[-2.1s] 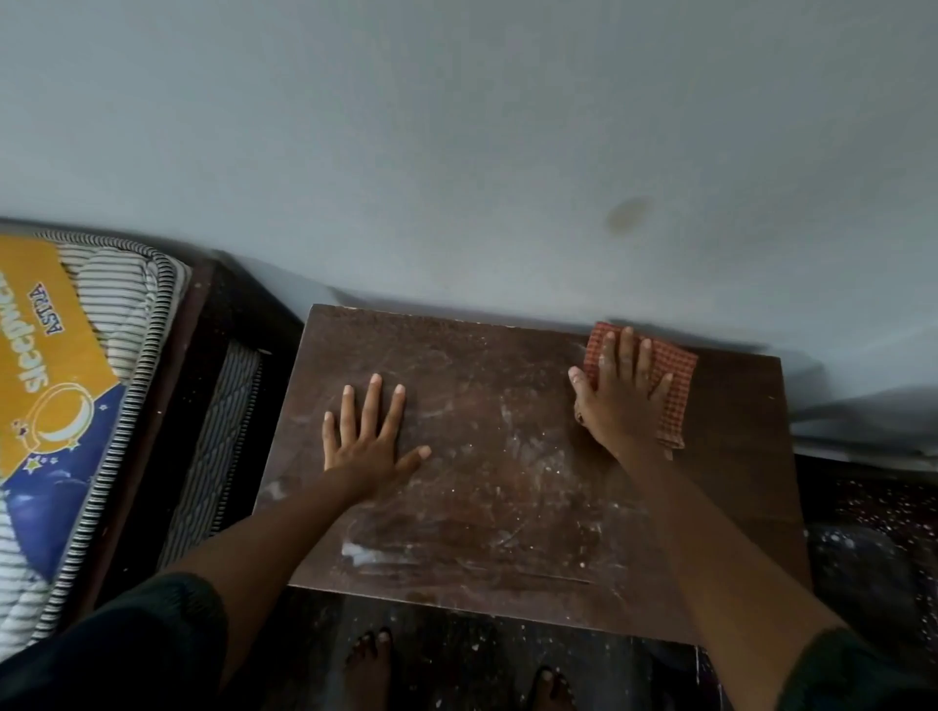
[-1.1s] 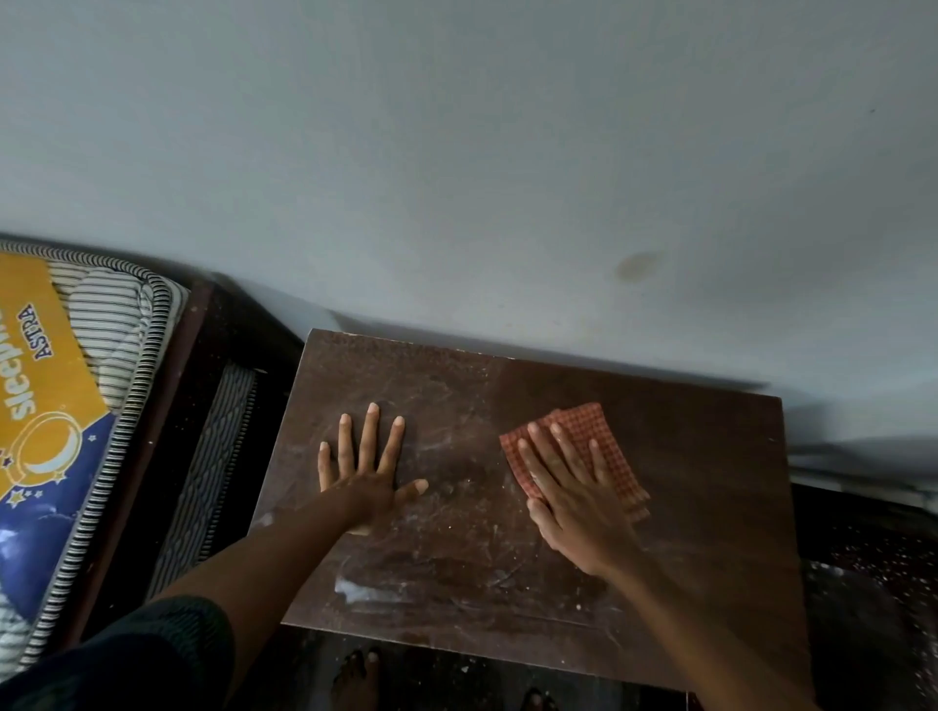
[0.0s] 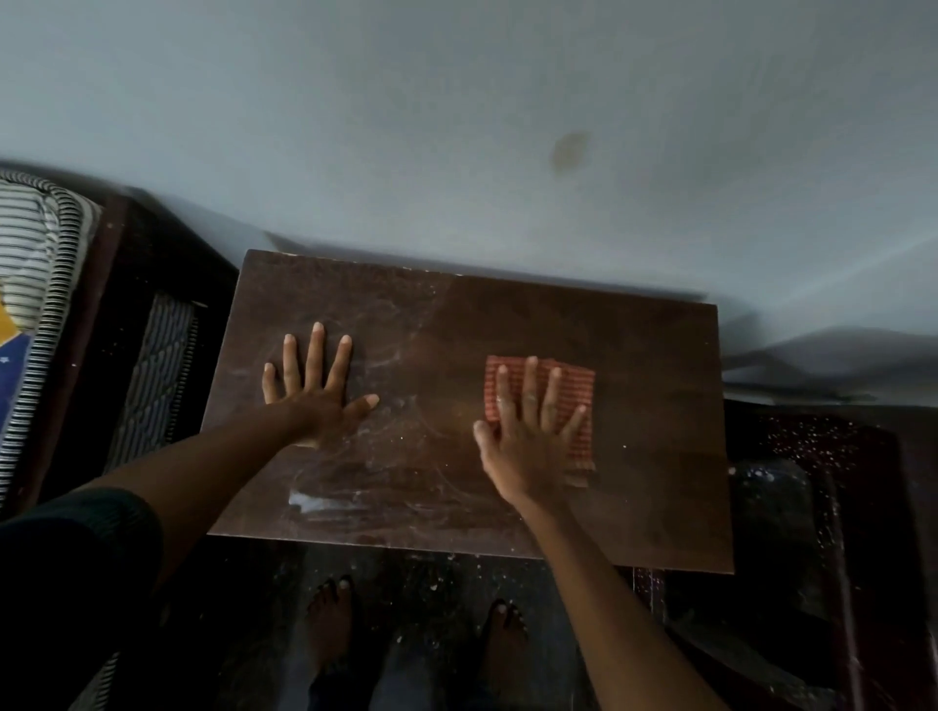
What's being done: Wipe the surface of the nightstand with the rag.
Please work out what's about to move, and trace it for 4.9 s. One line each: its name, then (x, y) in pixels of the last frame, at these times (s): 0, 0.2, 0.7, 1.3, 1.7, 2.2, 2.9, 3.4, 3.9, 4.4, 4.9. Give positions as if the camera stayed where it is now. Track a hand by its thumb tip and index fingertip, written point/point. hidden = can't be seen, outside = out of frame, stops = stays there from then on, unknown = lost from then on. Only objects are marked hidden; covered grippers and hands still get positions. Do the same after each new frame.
red checkered rag: (539, 415) (509, 488) (582, 437) (647, 512) (465, 501) (448, 453) (377, 449) (395, 503) (233, 481) (279, 392) (360, 381)
left hand: (381, 400)/(349, 341) (382, 401)/(350, 341) (384, 402)/(350, 341) (382, 397)/(349, 338) (355, 390)/(331, 337) (198, 423)/(219, 435) (204, 425)/(214, 437) (210, 423)/(218, 431) (174, 404)/(220, 425) (198, 396)/(232, 408) (205, 394)/(231, 400)
right hand: (479, 418)/(506, 365) (455, 516)/(470, 453) (521, 424)/(562, 381) (583, 492)/(628, 453) (410, 527)/(423, 467) (394, 464)/(415, 414) (322, 459)/(343, 409) (363, 559)/(347, 491) (193, 540)/(176, 481) (219, 414)/(237, 362) (311, 398)/(324, 350)

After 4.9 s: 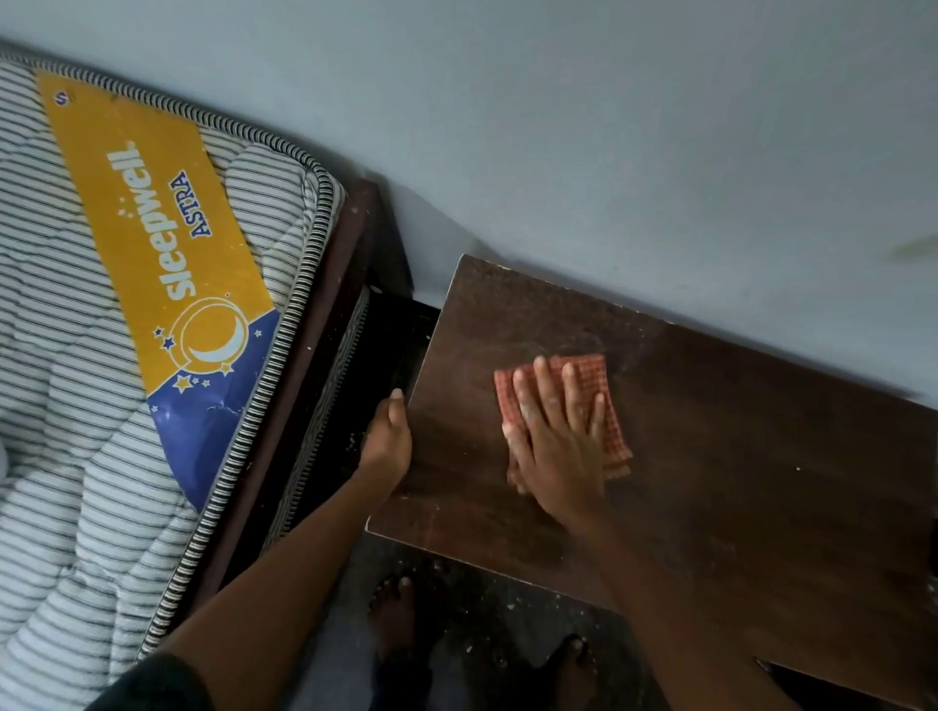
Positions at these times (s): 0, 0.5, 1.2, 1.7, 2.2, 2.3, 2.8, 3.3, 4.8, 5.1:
red checkered rag: (561, 416) (498, 415) (523, 366) (513, 316) (672, 374) (640, 346) (656, 428) (504, 325) (565, 497) (692, 604)
left hand: (395, 391)/(403, 396) (369, 405)/(379, 392) (375, 401)/(376, 385) (377, 402)/(374, 387) (380, 399)/(373, 384) (377, 401)/(373, 387) (376, 401)/(370, 388) (378, 395)/(370, 384) (487, 456)/(481, 422) (561, 459)/(571, 431)
right hand: (509, 423)/(523, 374) (454, 457)/(442, 402) (483, 402)/(479, 344) (464, 331)/(470, 278) (616, 351)/(648, 324) (587, 325)/(613, 296) (597, 435)/(618, 388) (448, 329)/(459, 279) (511, 505)/(523, 448) (640, 606)/(658, 547)

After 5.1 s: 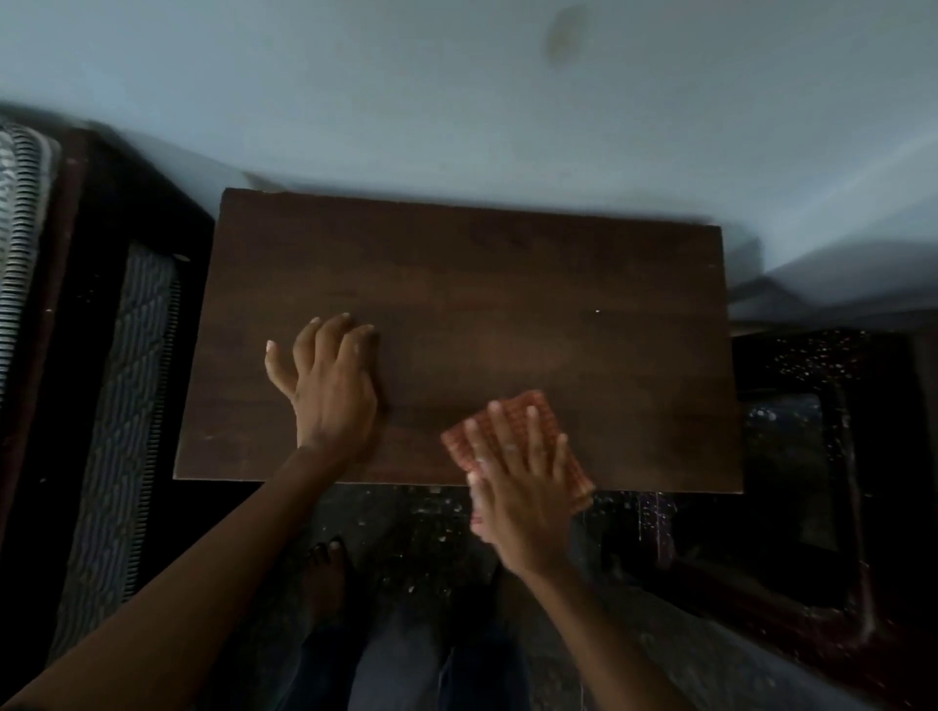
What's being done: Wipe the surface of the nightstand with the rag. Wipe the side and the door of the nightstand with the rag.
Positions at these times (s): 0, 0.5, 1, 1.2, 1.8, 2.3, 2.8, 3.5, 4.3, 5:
red checkered rag: (517, 459) (569, 427) (660, 283) (472, 285) (303, 430) (631, 446) (642, 467) (345, 465) (288, 454) (321, 470)
left hand: (358, 358)/(368, 331) (442, 347)/(438, 317) (419, 343)/(416, 315) (339, 353)/(343, 322) (193, 417)/(193, 382) (251, 436)/(233, 399) (157, 464)/(134, 445) (166, 466)/(182, 439) (141, 471)/(157, 441) (173, 474)/(193, 458)
right hand: (472, 475)/(477, 417) (528, 439)/(534, 386) (620, 259)/(653, 229) (422, 280)/(443, 236) (249, 464)/(238, 411) (586, 436)/(604, 391) (607, 453)/(633, 415) (294, 470)/(299, 428) (238, 471)/(227, 436) (314, 470)/(259, 484)

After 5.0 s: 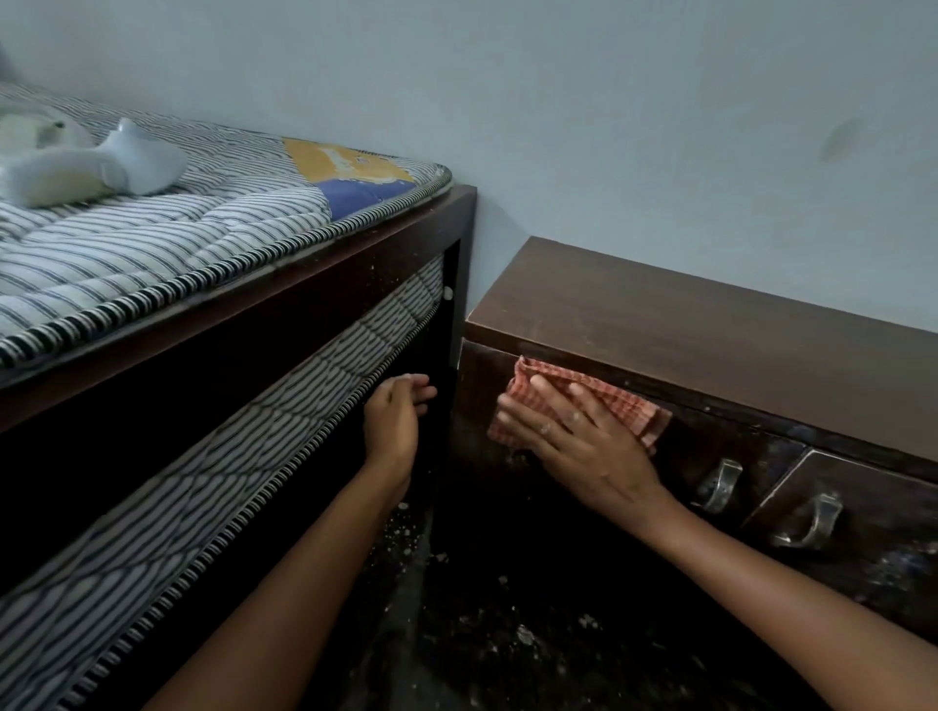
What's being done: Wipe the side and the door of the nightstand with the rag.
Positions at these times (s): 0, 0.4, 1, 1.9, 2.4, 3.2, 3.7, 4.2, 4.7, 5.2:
red checkered rag: (577, 410) (510, 407) (496, 349) (528, 490) (481, 467) (483, 502) (535, 556) (501, 554) (611, 529) (567, 556)
left hand: (403, 378)/(427, 375) (392, 373)/(416, 369) (396, 389)/(423, 392) (410, 403)/(426, 401) (417, 423)/(425, 405) (461, 445)/(448, 425) (459, 440)/(445, 416) (457, 439)/(445, 412) (457, 440)/(443, 421) (458, 440)/(442, 424)
right hand: (547, 435)/(505, 399) (483, 443)/(445, 401) (455, 386)/(430, 337) (522, 517)/(478, 489) (463, 501)/(425, 470) (470, 539)/(440, 521) (521, 580)/(501, 532) (493, 593)/(465, 569) (603, 560)/(551, 532) (583, 579)/(527, 564)

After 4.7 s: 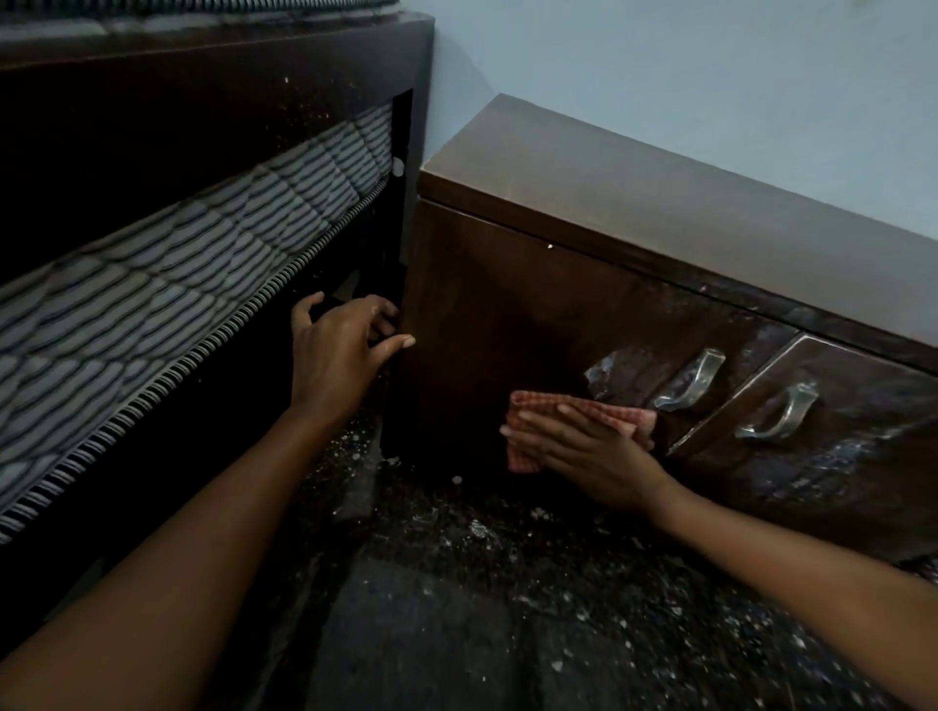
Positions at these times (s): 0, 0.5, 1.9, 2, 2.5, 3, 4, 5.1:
red checkered rag: (575, 427) (525, 456) (594, 338) (616, 313) (691, 313) (450, 257) (546, 468) (688, 383)
left hand: (410, 333)/(393, 311) (411, 333)/(392, 315) (409, 331)/(374, 329) (407, 330)/(372, 330) (410, 329)/(378, 332) (313, 316)/(324, 290) (409, 291)/(369, 235) (512, 308)/(405, 252)
right hand: (564, 457)/(512, 431) (539, 477)/(485, 464) (554, 374)/(535, 317) (561, 354)/(555, 289) (632, 333)/(698, 260) (420, 301)/(392, 229) (524, 497)/(494, 470) (675, 406)/(679, 367)

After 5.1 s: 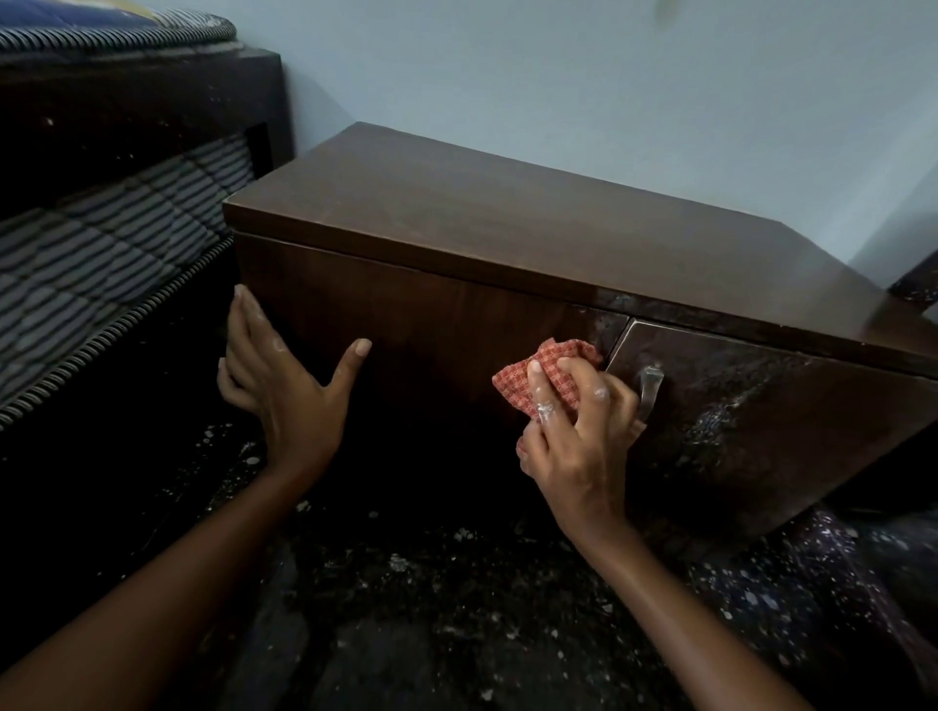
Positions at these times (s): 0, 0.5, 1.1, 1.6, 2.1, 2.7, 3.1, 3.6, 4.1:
red checkered rag: (550, 381) (529, 431) (583, 344) (582, 347) (552, 352) (557, 353) (551, 415) (504, 522) (580, 418)
right hand: (542, 405)/(539, 367) (535, 440)/(533, 404) (602, 343)/(615, 302) (610, 346)/(610, 310) (581, 351)/(575, 315) (577, 345)/(593, 304) (562, 407)/(586, 381) (510, 527)/(522, 500) (586, 400)/(626, 369)

